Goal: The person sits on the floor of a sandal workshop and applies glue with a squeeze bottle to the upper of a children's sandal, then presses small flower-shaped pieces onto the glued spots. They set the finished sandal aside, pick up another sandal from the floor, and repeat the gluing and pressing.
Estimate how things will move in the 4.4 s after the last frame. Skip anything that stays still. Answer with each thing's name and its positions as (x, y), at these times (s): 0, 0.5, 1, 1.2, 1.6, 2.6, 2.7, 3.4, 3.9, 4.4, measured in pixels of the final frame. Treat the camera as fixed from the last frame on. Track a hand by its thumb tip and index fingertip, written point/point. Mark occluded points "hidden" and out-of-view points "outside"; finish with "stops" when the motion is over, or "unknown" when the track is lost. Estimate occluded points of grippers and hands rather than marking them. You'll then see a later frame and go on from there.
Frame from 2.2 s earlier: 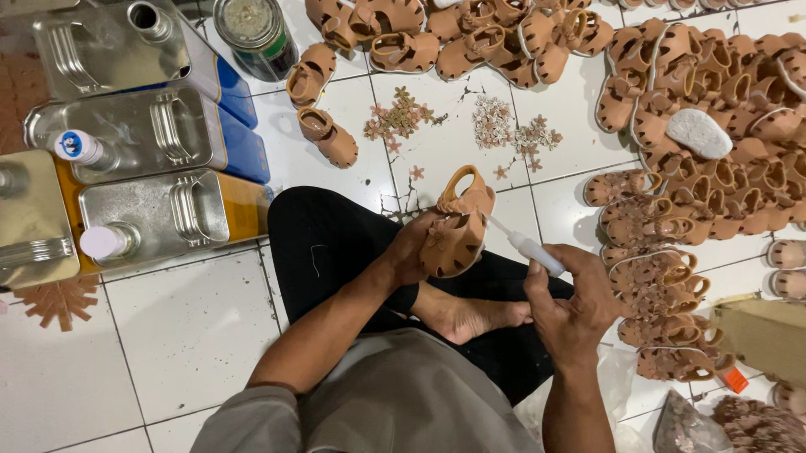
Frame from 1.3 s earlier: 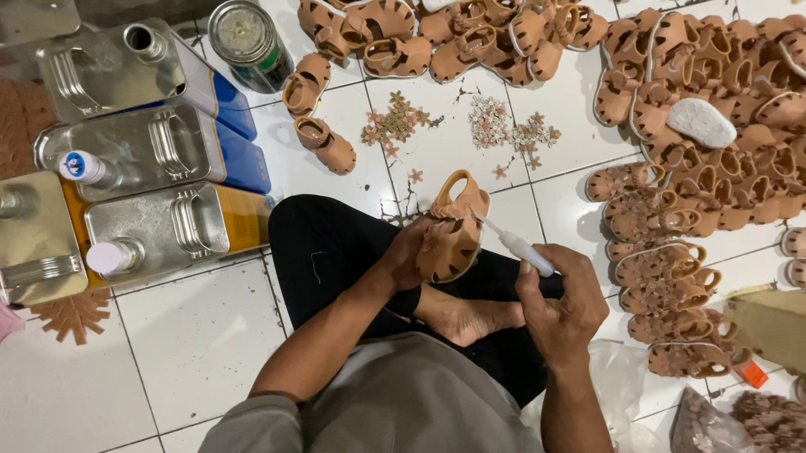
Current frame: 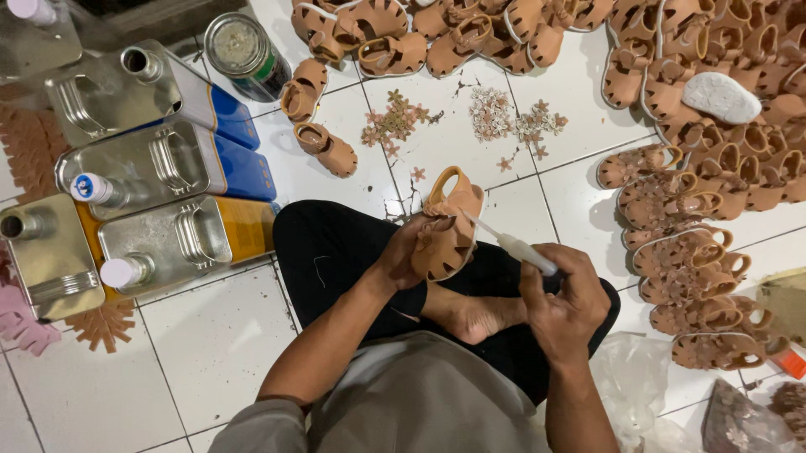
tan children's sandal: (447, 232) (411, 225) (378, 216) (375, 212) (385, 211) (432, 234) (435, 234) (446, 243) stops
white glue squeeze bottle: (526, 254) (519, 228) (468, 152) (469, 141) stops
small tan flower piece: (418, 174) (418, 174) (418, 174) (418, 174) (431, 183) (479, 218) (482, 219) (465, 220) (470, 218) (474, 217)
left hand: (439, 215)/(459, 218) (393, 209)/(424, 212) (364, 196)/(394, 205) (360, 194)/(390, 200) (367, 199)/(392, 195) (422, 215)/(447, 219) (422, 216)/(450, 220) (433, 218)/(464, 222) stops
right hand: (532, 262)/(547, 252) (511, 222)/(511, 217) (459, 147)/(473, 148) (459, 143)/(473, 140) (409, 169)/(413, 161) (491, 218)/(486, 214) (493, 221)/(487, 217) (476, 224)/(478, 223) (478, 222)/(480, 222) (487, 225)/(485, 225)

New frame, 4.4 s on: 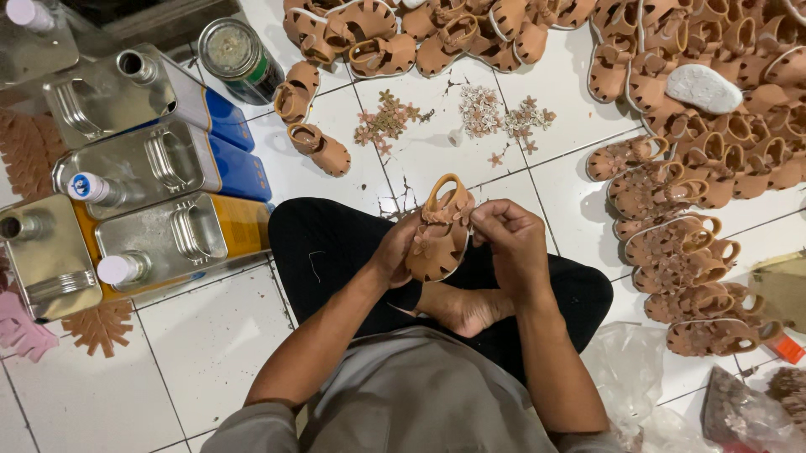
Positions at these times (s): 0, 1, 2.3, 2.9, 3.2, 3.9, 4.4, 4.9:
tan children's sandal: (441, 234) (439, 237) (433, 264) (421, 258) (419, 253) (410, 251) (423, 217) (429, 209)
left hand: (424, 208)/(454, 214) (425, 210)/(446, 213) (454, 229)/(451, 253) (439, 229)/(447, 243) (438, 221)/(446, 238) (431, 216)/(442, 240) (416, 180)/(457, 204) (415, 173)/(457, 190)
right hand: (477, 214)/(476, 214) (468, 215)/(469, 217) (465, 273)/(465, 259) (458, 269)/(450, 253) (454, 257)/(445, 241) (446, 260)/(440, 245) (485, 214)/(489, 188) (471, 203)/(475, 200)

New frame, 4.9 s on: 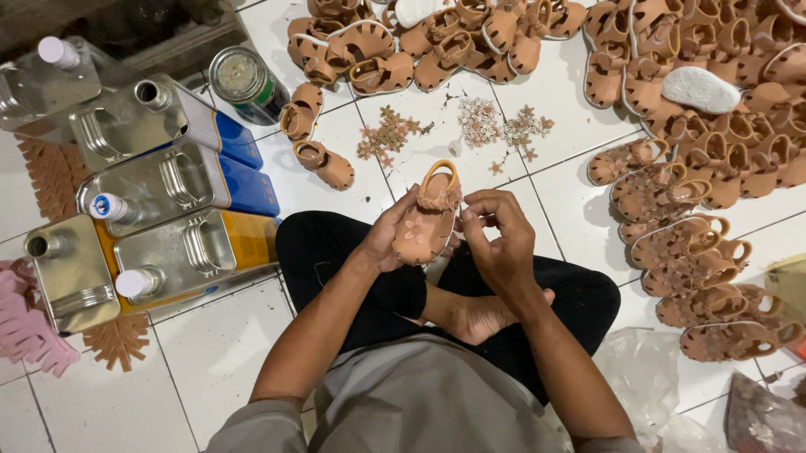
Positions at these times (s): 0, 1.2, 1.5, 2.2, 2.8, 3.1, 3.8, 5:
tan children's sandal: (428, 218) (388, 186) (383, 169) (419, 194) (424, 194) (423, 186) (413, 184) (417, 186)
white glue squeeze bottle: (455, 147) (455, 147) (456, 165) (476, 221) (496, 223) (522, 237) (501, 241) (495, 237)
left hand: (413, 184)/(455, 199) (353, 161)/(405, 164) (350, 149)/(400, 148) (390, 169)/(439, 169) (393, 181)/(438, 177) (402, 195)/(423, 177) (403, 204)/(399, 168) (406, 206)/(406, 170)
right hand: (468, 210)/(471, 207) (437, 155)/(459, 133) (445, 162)/(461, 166) (473, 227)/(473, 214) (496, 230)/(496, 219) (525, 241)/(523, 229) (501, 248)/(511, 229) (495, 242)/(503, 225)

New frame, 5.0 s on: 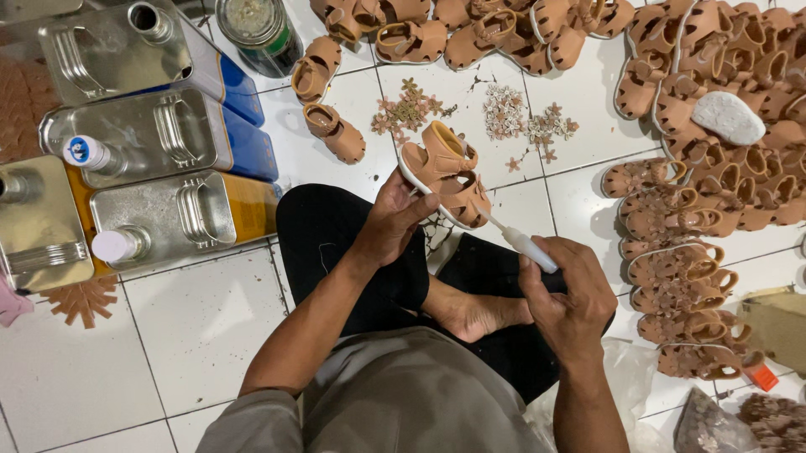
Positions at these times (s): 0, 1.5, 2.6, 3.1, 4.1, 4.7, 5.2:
tan children's sandal: (446, 177) (455, 182) (452, 181) (454, 183) (380, 153) (385, 152) (365, 141)
white glue squeeze bottle: (529, 249) (537, 255) (535, 260) (532, 256) (490, 176) (482, 153) (482, 153)
left hand: (434, 199)/(433, 157) (440, 201)/(443, 165) (439, 200)/(442, 165) (440, 201)/(444, 167) (373, 171)/(369, 140) (378, 167)/(376, 140) (357, 156)/(353, 127)
right hand: (527, 254)/(542, 239) (534, 259)/(551, 245) (532, 263)/(550, 250) (531, 261)/(550, 249) (483, 170)/(496, 177) (516, 162)/(531, 162) (427, 171)/(431, 157)

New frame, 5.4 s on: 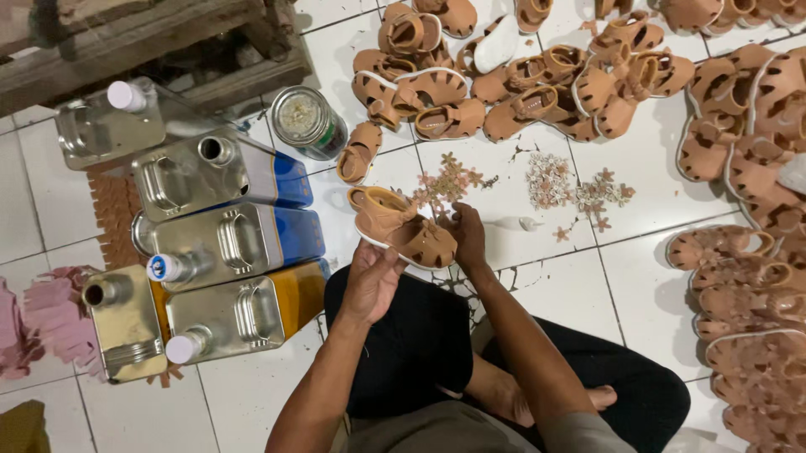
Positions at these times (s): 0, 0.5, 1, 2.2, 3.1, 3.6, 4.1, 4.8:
tan children's sandal: (401, 229) (406, 239) (435, 248) (483, 284) (483, 294) (486, 295) (518, 303) (533, 322)
small tan flower piece: (562, 234) (562, 234) (562, 238) (509, 318) (509, 316) (511, 312) (510, 324) hidden
left hand: (392, 251)/(389, 218) (396, 259)/(395, 223) (428, 269)/(428, 234) (477, 318)/(471, 265) (479, 325)/(472, 269) (483, 327)/(477, 271) (493, 291)/(525, 282) (528, 302)/(550, 293)
right hand: (436, 214)/(451, 196) (474, 243)/(484, 241) (561, 226)/(567, 239) (518, 328)/(520, 323) (520, 324)/(521, 324) (516, 319)/(525, 329) (551, 334)/(554, 304) (511, 345)/(517, 339)

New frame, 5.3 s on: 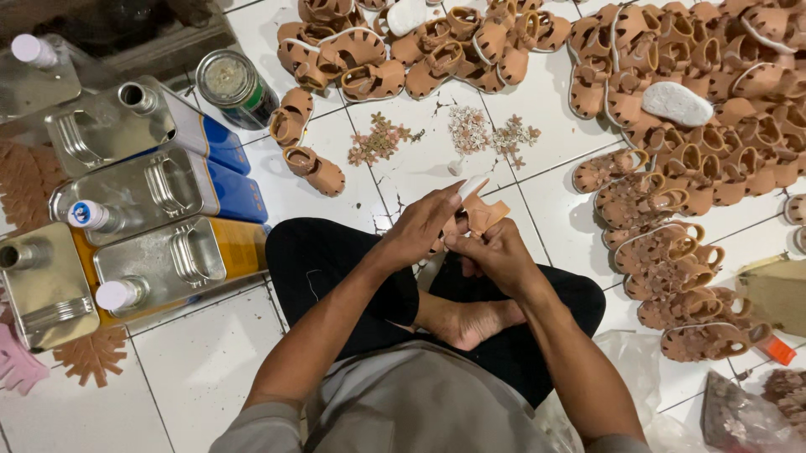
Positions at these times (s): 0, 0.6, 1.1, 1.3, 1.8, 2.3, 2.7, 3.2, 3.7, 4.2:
tan children's sandal: (469, 214) (441, 218) (442, 214) (445, 214) (433, 205) (389, 201) (393, 181) (423, 180) (428, 191) (441, 193)
white glue squeeze bottle: (455, 167) (455, 167) (455, 167) (455, 167) (455, 167) (455, 167) (460, 155) (468, 172) (526, 229) (520, 259)
small tan flower piece: hidden (426, 230) (432, 226) (432, 224) (424, 223) (377, 210) (378, 193) (411, 195) (415, 211) (427, 216)
left hand: (455, 194)/(465, 181) (415, 192)/(454, 209) (416, 195)/(445, 207) (417, 195)/(453, 207) (401, 194)/(440, 195) (361, 185)/(405, 187) (367, 173)/(400, 173) (398, 166)/(434, 170) (400, 178)/(437, 176) (413, 182)/(447, 176)
right hand: (449, 240)/(448, 241) (487, 230)/(489, 213) (449, 243)/(450, 232) (456, 240)/(457, 237) (433, 273)/(425, 248) (462, 202)/(482, 186) (444, 160)/(461, 146) (466, 194)/(463, 185) (535, 239)/(531, 226) (534, 266)/(544, 252)

